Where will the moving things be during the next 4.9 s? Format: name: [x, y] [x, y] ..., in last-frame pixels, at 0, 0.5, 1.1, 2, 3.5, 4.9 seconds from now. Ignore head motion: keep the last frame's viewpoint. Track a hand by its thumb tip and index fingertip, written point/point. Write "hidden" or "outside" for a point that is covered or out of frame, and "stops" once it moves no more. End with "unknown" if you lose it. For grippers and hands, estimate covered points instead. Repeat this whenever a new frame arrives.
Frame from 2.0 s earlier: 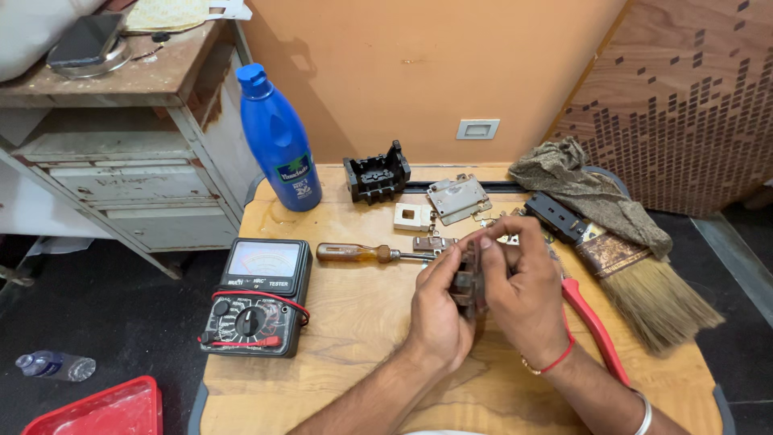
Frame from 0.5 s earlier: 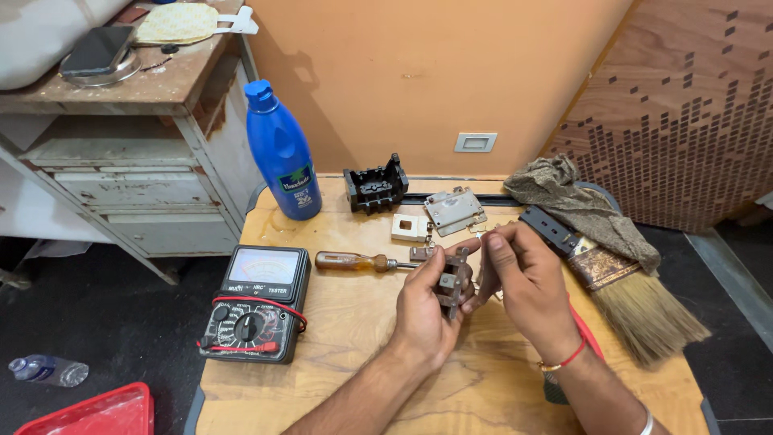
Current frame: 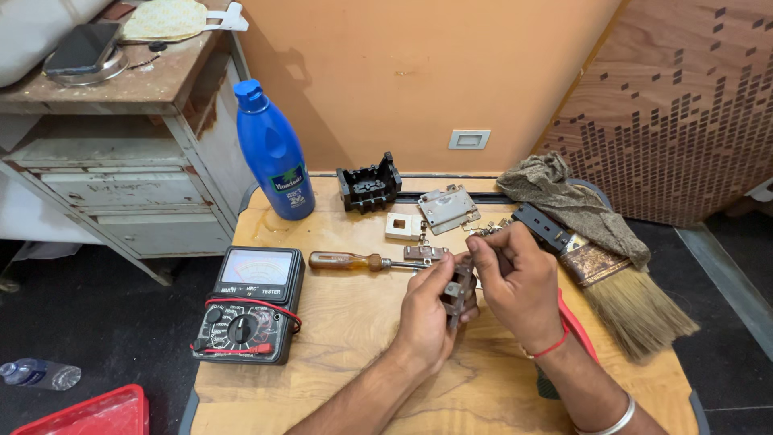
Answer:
maroon sandpaper piece: [475, 266] [465, 276] [468, 270] [467, 280] [460, 288] [455, 288]
right hand: [474, 244]/[486, 253] [467, 255]/[480, 253] [475, 261]/[484, 246] [475, 255]/[490, 251] [470, 268]/[485, 264] [457, 275]/[474, 272]

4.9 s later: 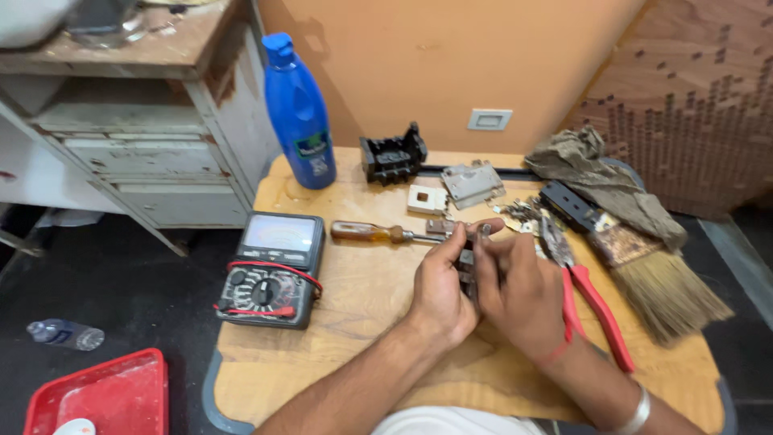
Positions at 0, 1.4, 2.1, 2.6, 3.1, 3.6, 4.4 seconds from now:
maroon sandpaper piece: [476, 260] [476, 305] [478, 302] [492, 256] [473, 262] [484, 242] [495, 256]
left hand: [455, 233]/[489, 232] [443, 221]/[482, 220] [442, 222]/[477, 220] [454, 235]/[482, 232] [452, 226]/[489, 221] [457, 238]/[489, 230] [446, 231]/[481, 223]
right hand: [478, 247]/[496, 245] [467, 281]/[480, 279] [467, 276]/[478, 277] [491, 226]/[507, 235] [475, 246]/[491, 249] [487, 226]/[503, 229] [508, 241]/[512, 234]

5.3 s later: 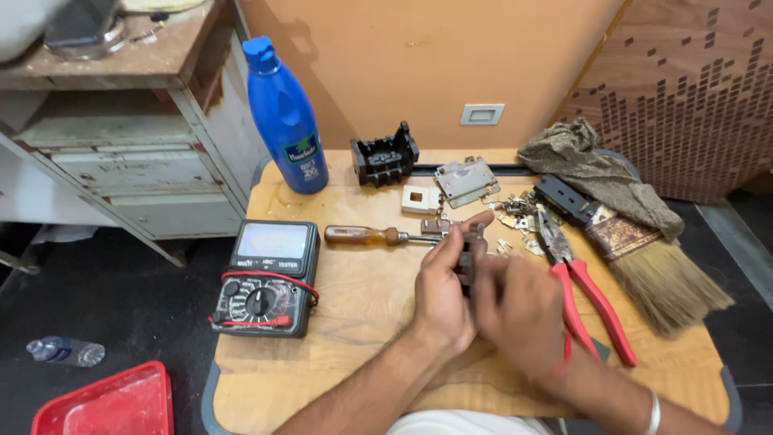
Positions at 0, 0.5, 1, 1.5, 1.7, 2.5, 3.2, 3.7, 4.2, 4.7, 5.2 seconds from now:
rusty laminated metal core: [469, 260] [493, 270] [501, 265] [514, 290] [503, 283] [510, 278] [504, 279] [510, 288] [502, 282] [505, 271] [512, 280]
maroon sandpaper piece: [478, 272] [598, 217] [561, 254] [520, 246] [527, 263] [558, 205] [527, 262] [514, 253] [515, 257] [574, 227] [553, 280]
left hand: [456, 224]/[496, 215] [481, 233]/[519, 239] [544, 284]/[531, 235] [550, 301]/[529, 295] [538, 284]/[531, 281] [546, 299]/[543, 276] [539, 288]/[540, 280] [548, 297]/[534, 296] [540, 289]/[531, 282] [545, 288]/[532, 256] [527, 286]/[509, 276]
right hand: [484, 247]/[490, 241] [605, 196]/[591, 186] [572, 238]/[572, 223] [521, 242]/[536, 235] [523, 253]/[535, 249] [567, 195]/[557, 185] [531, 261]/[542, 256] [522, 257]/[533, 253] [522, 260]/[530, 255] [591, 212]/[566, 208] [565, 256]/[557, 254]

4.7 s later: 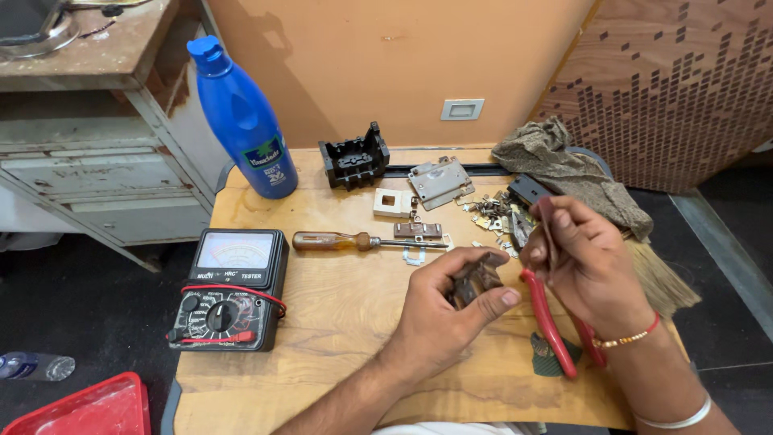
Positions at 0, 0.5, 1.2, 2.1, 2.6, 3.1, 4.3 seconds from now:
rusty laminated metal core: [476, 280] [483, 289] [490, 312] [436, 257] [435, 257] [433, 256] [432, 299]
maroon sandpaper piece: [547, 232] [525, 289] [494, 279] [497, 265] [501, 254] [497, 267] [587, 288]
left hand: [516, 299]/[504, 263] [499, 295]/[481, 285] [496, 321]/[493, 306] [465, 258]/[461, 268] [474, 259]/[469, 256] [473, 257]/[466, 258] [464, 308]/[433, 287]
right hand: [564, 215]/[540, 212] [537, 263]/[530, 260] [503, 254]/[505, 261] [519, 283]/[544, 297] [504, 268]/[503, 249] [508, 277]/[507, 270] [561, 375]/[545, 333]

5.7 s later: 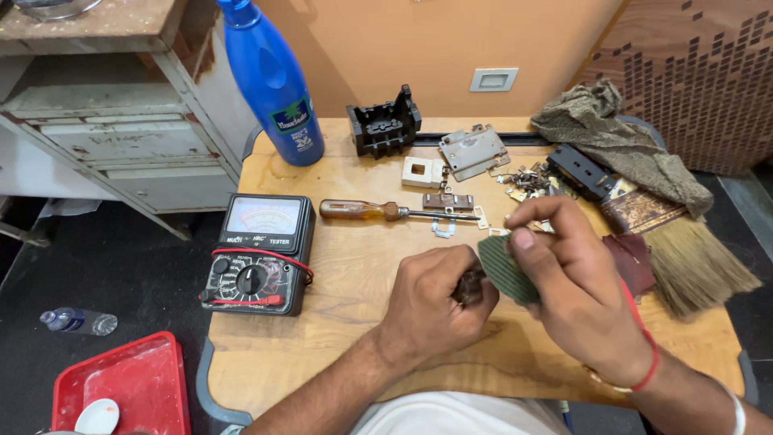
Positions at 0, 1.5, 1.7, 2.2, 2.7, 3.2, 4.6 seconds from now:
green abrasive pad: [506, 268] [489, 262] [488, 264] [486, 269] [483, 272] [484, 265] [491, 269]
right hand: [522, 239]/[511, 228] [493, 232]/[503, 234] [495, 237]/[505, 234] [494, 244]/[498, 233] [497, 243]/[502, 231] [494, 241]/[497, 231] [508, 243]/[513, 234]

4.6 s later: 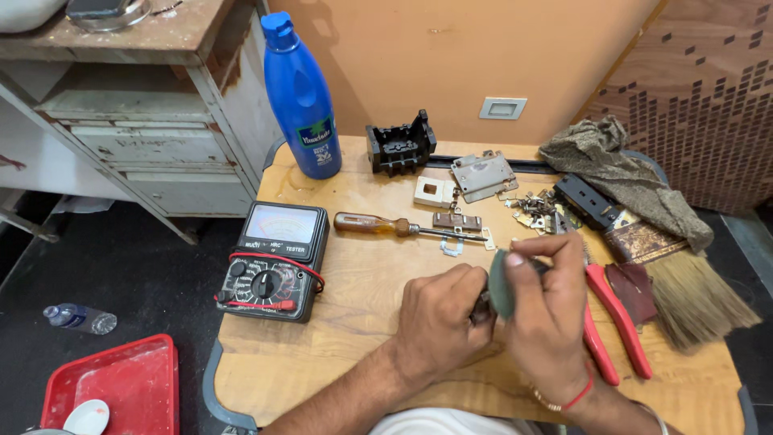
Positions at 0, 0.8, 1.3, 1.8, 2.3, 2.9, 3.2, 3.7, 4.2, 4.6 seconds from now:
rusty laminated metal core: [482, 307] [478, 304] [477, 303] [478, 303] [475, 304] [481, 308] [487, 315] [493, 292] [489, 299] [493, 291]
green abrasive pad: [501, 284] [496, 286] [497, 283] [498, 286] [494, 295] [503, 278] [515, 275] [539, 278] [511, 296] [513, 292]
left hand: [487, 299]/[477, 295] [486, 295]/[478, 287] [485, 296]/[473, 289] [487, 297]/[475, 291] [485, 298]/[473, 291] [485, 299]/[473, 297] [497, 306]/[481, 305] [513, 310]/[503, 279] [506, 307]/[495, 283] [509, 308]/[501, 271]
right hand: [517, 260]/[522, 252] [505, 265]/[512, 255] [508, 261]/[512, 251] [508, 264]/[514, 253] [508, 268]/[511, 259] [515, 258]/[519, 250] [529, 248]/[534, 240] [537, 242]/[511, 238] [520, 266]/[506, 259] [519, 264]/[518, 259]

